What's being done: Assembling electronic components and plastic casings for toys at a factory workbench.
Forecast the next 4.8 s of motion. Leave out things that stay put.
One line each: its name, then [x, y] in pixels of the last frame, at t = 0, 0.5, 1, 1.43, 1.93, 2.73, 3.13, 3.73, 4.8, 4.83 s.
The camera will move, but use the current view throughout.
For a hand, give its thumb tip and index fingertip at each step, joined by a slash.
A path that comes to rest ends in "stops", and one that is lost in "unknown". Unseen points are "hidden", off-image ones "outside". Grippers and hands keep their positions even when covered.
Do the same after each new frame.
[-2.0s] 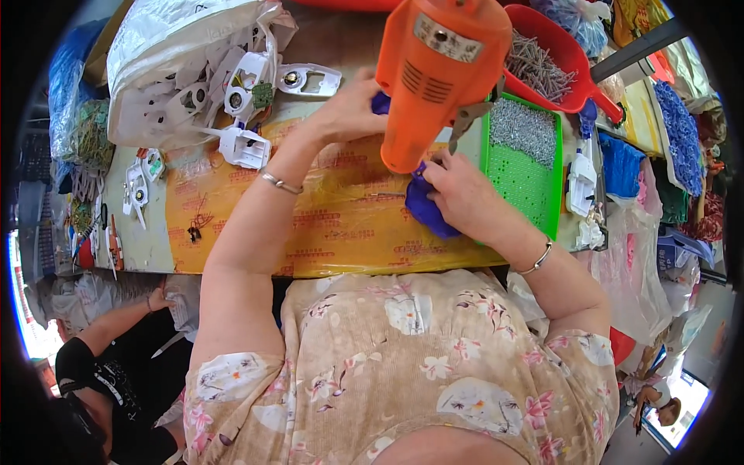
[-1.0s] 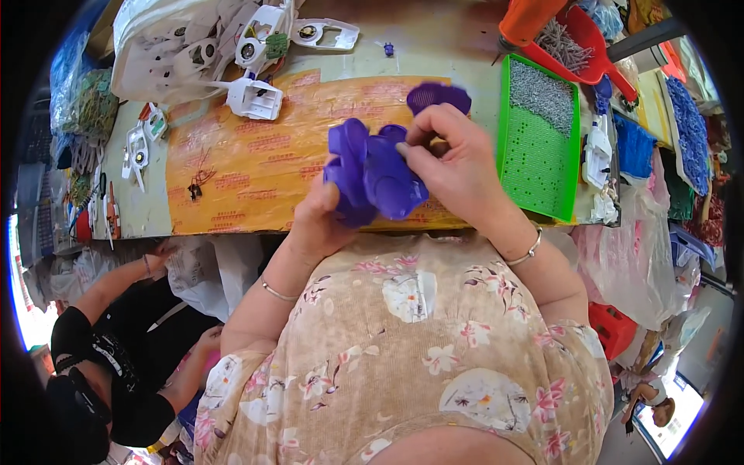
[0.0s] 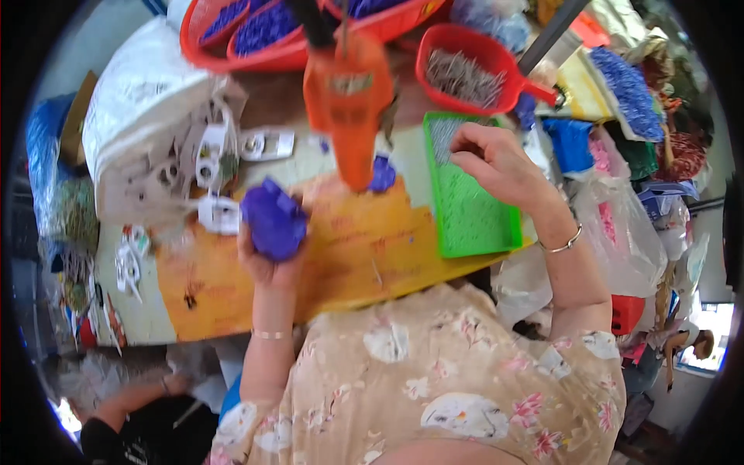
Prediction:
stack of purple plastic covers: [273, 219] [266, 220] [255, 150] [233, 7] hidden hidden hidden hidden hidden hidden
purple plastic cover: [381, 174] [381, 174] [381, 174] [358, 171] [425, 146] hidden hidden hidden hidden hidden
orange electric screwdriver: [350, 105] [350, 105] [350, 105] [350, 105] [350, 105] [417, 58] hidden hidden hidden hidden
left hand: [235, 228]/[262, 188] [225, 233]/[261, 186] [232, 157]/[255, 115] outside outside [442, 130]/[437, 110] unknown
right hand: [458, 157]/[460, 153] [360, 266]/[350, 260] [504, 85]/[508, 74] [394, 179]/[377, 164] [428, 161]/[424, 156] [511, 146]/[502, 137] [466, 233]/[460, 235] [466, 222]/[459, 221] [475, 208]/[469, 211] [475, 211]/[469, 214]

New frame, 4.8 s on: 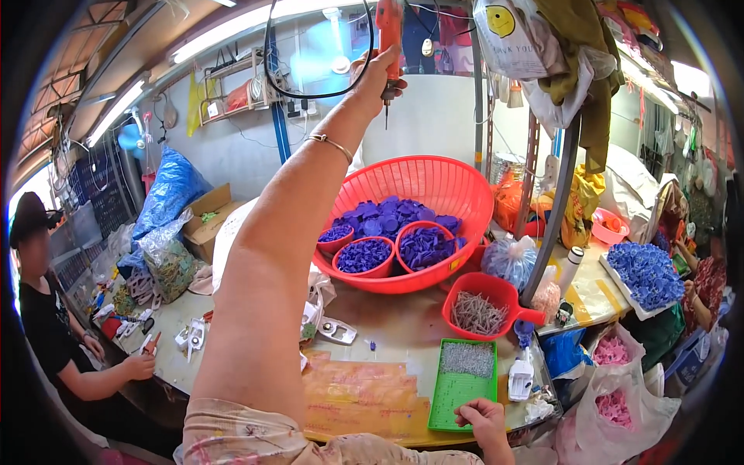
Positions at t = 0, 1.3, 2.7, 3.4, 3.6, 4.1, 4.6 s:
small purple plastic piece: [372, 345] [372, 345] [372, 345] [390, 366] [396, 372] [409, 387] hidden
left hand: [396, 49]/[394, 60] [346, 440]/[349, 435] [358, 431]/[358, 417] [395, 386]/[398, 378] [395, 424]/[404, 411] [374, 395]/[382, 395] [341, 412]/[342, 404]
right hand: [463, 409]/[458, 411] [409, 439]/[406, 439] [407, 446]/[407, 444] [407, 443]/[407, 439] [404, 436]/[399, 418] [394, 386]/[390, 377] [377, 255]/[379, 237]

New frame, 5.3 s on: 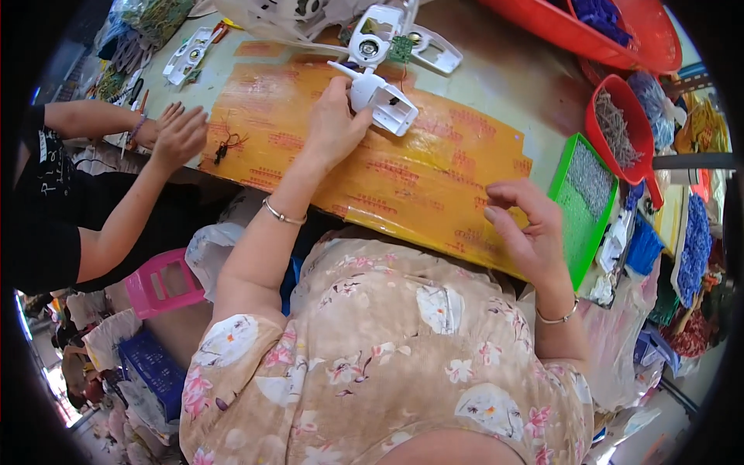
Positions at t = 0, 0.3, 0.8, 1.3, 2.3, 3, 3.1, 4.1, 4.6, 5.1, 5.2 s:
white toy casing with battery compartment: [384, 103] [397, 140] [309, 119] [362, 134] [402, 75] stops
white toy casing with speaker and circuit board: [375, 37] [361, 72] [319, 70] [338, 62] [309, 79] stops
white toy casing with speaker and circuit board: [432, 49] [432, 49] [432, 49] [432, 49] [396, 42] [395, 4] [395, 2] [419, 17] [435, 16] [404, 12] [403, 15]
white toy casing with speaker and circuit board: hidden hidden hidden hidden hidden hidden hidden hidden [337, 7] [270, 22] [335, 93]
left hand: [365, 106]/[352, 86] [382, 145]/[365, 121] [299, 124]/[279, 101] [348, 136]/[340, 105] [382, 63]/[383, 58] [368, 29]/[373, 36] [368, 29]/[372, 36] [373, 22]/[388, 2] outside [254, 63]/[253, 55] [316, 120]/[319, 110]
right hand: [493, 209]/[495, 195] [471, 202]/[474, 191] [405, 111]/[405, 88] [418, 82]/[401, 71] [421, 25]/[421, 30] [428, 6]/[424, 9] [427, 3]/[423, 5] [457, 21]/[449, 13] [460, 16]/[455, 11] [429, 10]/[419, 2] [433, 9]/outside

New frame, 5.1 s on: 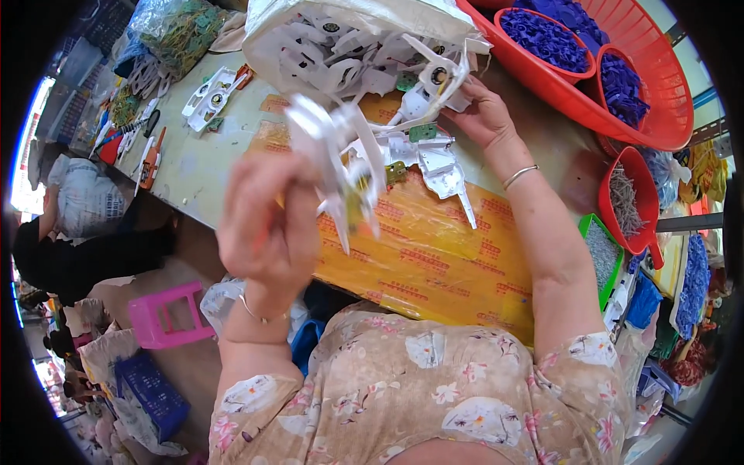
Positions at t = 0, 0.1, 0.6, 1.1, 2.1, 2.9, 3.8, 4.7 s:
white toy casing with speaker and circuit board: [435, 81] [434, 85] [425, 75] [400, 72] [461, 233] stops
white toy casing with speaker and circuit board: [339, 163] [396, 232] [484, 254] stops
white toy casing with speaker and circuit board: hidden hidden hidden hidden [420, 99] [416, 59] [401, 26] [417, 223]
white woven sack of casings: [355, 41] [355, 41] [355, 41] [355, 41] [355, 41] [358, 45] [374, 51] [356, 44]
left hand: [300, 169]/[302, 164] [364, 233]/[369, 227] [414, 187]/[406, 159] [402, 75]/[402, 69] [384, 114]/[384, 99] [408, 83]/[400, 49] outside [351, 94]/[346, 98]
right hand: [459, 79]/[448, 67] [463, 79]/[452, 64] [425, 70]/[403, 70] [423, 106]/[411, 93] [458, 135]/[459, 125] [444, 142]/[446, 138] [445, 142]/[439, 136] [446, 123]/[435, 119]

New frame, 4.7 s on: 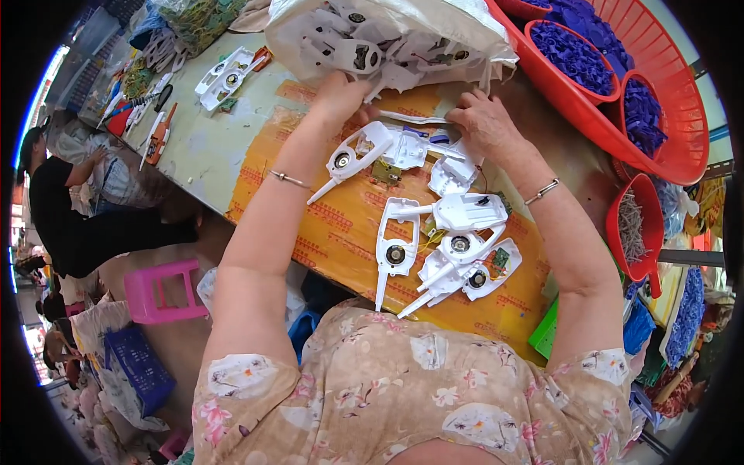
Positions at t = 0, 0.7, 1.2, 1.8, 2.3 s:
white woven sack of casings: [384, 37] [397, 24] [387, 12] [393, 13] [387, 27]
left hand: [373, 87]/[367, 90] [386, 67]/[390, 64] [398, 94]/[399, 83] [382, 94]/[386, 88] [367, 104]/[375, 97]
right hand: [465, 128]/[455, 122] [479, 74]/[470, 61] [486, 76]/[496, 75] [498, 74]/[505, 70] [491, 73]/[497, 57]

